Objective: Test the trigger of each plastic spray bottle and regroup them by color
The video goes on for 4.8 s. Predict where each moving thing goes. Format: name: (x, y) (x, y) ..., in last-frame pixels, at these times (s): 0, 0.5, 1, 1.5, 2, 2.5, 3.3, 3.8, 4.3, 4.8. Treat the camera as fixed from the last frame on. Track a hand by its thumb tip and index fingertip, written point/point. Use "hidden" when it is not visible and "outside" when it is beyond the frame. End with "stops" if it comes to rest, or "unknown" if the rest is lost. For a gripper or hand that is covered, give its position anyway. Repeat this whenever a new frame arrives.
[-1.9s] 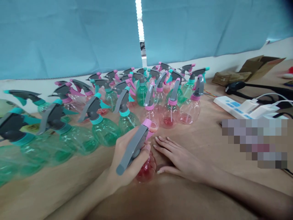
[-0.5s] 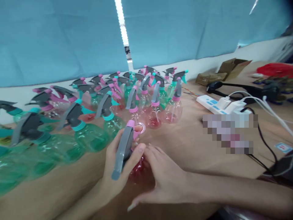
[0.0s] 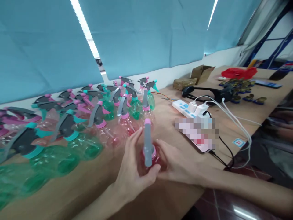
pink spray bottle: (149, 155) (166, 108) (163, 109) (163, 114) stops
left hand: (155, 162)/(142, 133) (144, 154)/(143, 146) (144, 155)/(144, 147) (140, 164)/(142, 156) (74, 215)/(81, 205) outside outside unknown
right hand: (150, 177)/(147, 149) (162, 119)/(165, 106) (160, 118)/(161, 105) (164, 125)/(170, 105) (98, 195)/(87, 185) outside outside outside outside outside

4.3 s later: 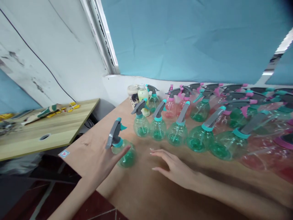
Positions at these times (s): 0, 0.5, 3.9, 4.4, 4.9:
green spray bottle: (123, 150) (151, 165) (212, 163) (212, 164) (214, 162)
left hand: (128, 144)/(120, 138) (157, 163)/(150, 152) (229, 152)/(243, 141) (227, 153)/(239, 148) (232, 151)/(236, 143)
right hand: (156, 169)/(150, 155) (157, 193)/(155, 149) (212, 192)/(206, 156) (212, 192)/(207, 157) (214, 190)/(208, 157)

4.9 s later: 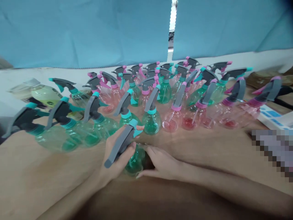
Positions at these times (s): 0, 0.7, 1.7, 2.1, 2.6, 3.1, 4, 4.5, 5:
green spray bottle: (133, 155) (132, 155) (147, 156) (148, 156) stops
left hand: (136, 142)/(141, 130) (135, 141)/(139, 126) (148, 138)/(152, 124) (149, 137)/(156, 133) (150, 137)/(156, 129) (150, 138)/(155, 132) (147, 138)/(150, 135) (150, 137)/(154, 131) (151, 137)/(156, 135)
right hand: (137, 181)/(137, 147) (138, 182)/(137, 147) (164, 176)/(156, 151) stops

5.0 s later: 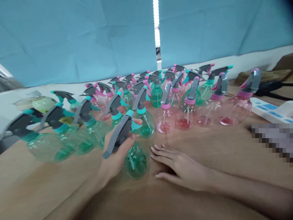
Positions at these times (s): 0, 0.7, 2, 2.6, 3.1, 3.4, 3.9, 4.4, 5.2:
left hand: (136, 133)/(143, 132) (137, 133)/(142, 129) (136, 137)/(142, 133) (136, 136)/(141, 133) (136, 135)/(140, 129) (136, 135)/(141, 132) (134, 139)/(139, 138) (135, 139)/(138, 141) (135, 137)/(140, 129)

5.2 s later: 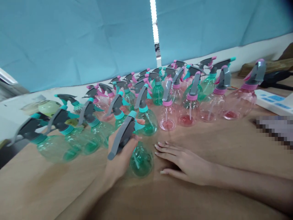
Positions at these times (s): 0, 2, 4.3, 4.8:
green spray bottle: (138, 154) hidden (23, 170) (27, 167)
green spray bottle: (49, 147) (49, 147) (26, 166) (28, 167)
right hand: (163, 175)/(155, 152) (164, 174)/(155, 152) (38, 164)/(37, 142) (35, 166)/(45, 143)

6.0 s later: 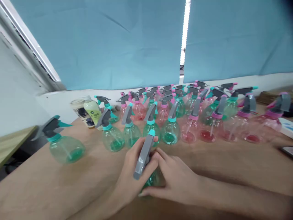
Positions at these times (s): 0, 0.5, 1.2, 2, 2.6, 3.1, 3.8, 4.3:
green spray bottle: (149, 170) (180, 156) (181, 154) (181, 152) (179, 150) (181, 149) (182, 149) (183, 148)
left hand: (156, 156)/(158, 140) (175, 142)/(179, 129) unknown
right hand: (141, 196)/(144, 162) (185, 182)/(176, 152) (189, 174)/(178, 150) (189, 174)/(177, 151) (189, 171)/(177, 151) stops

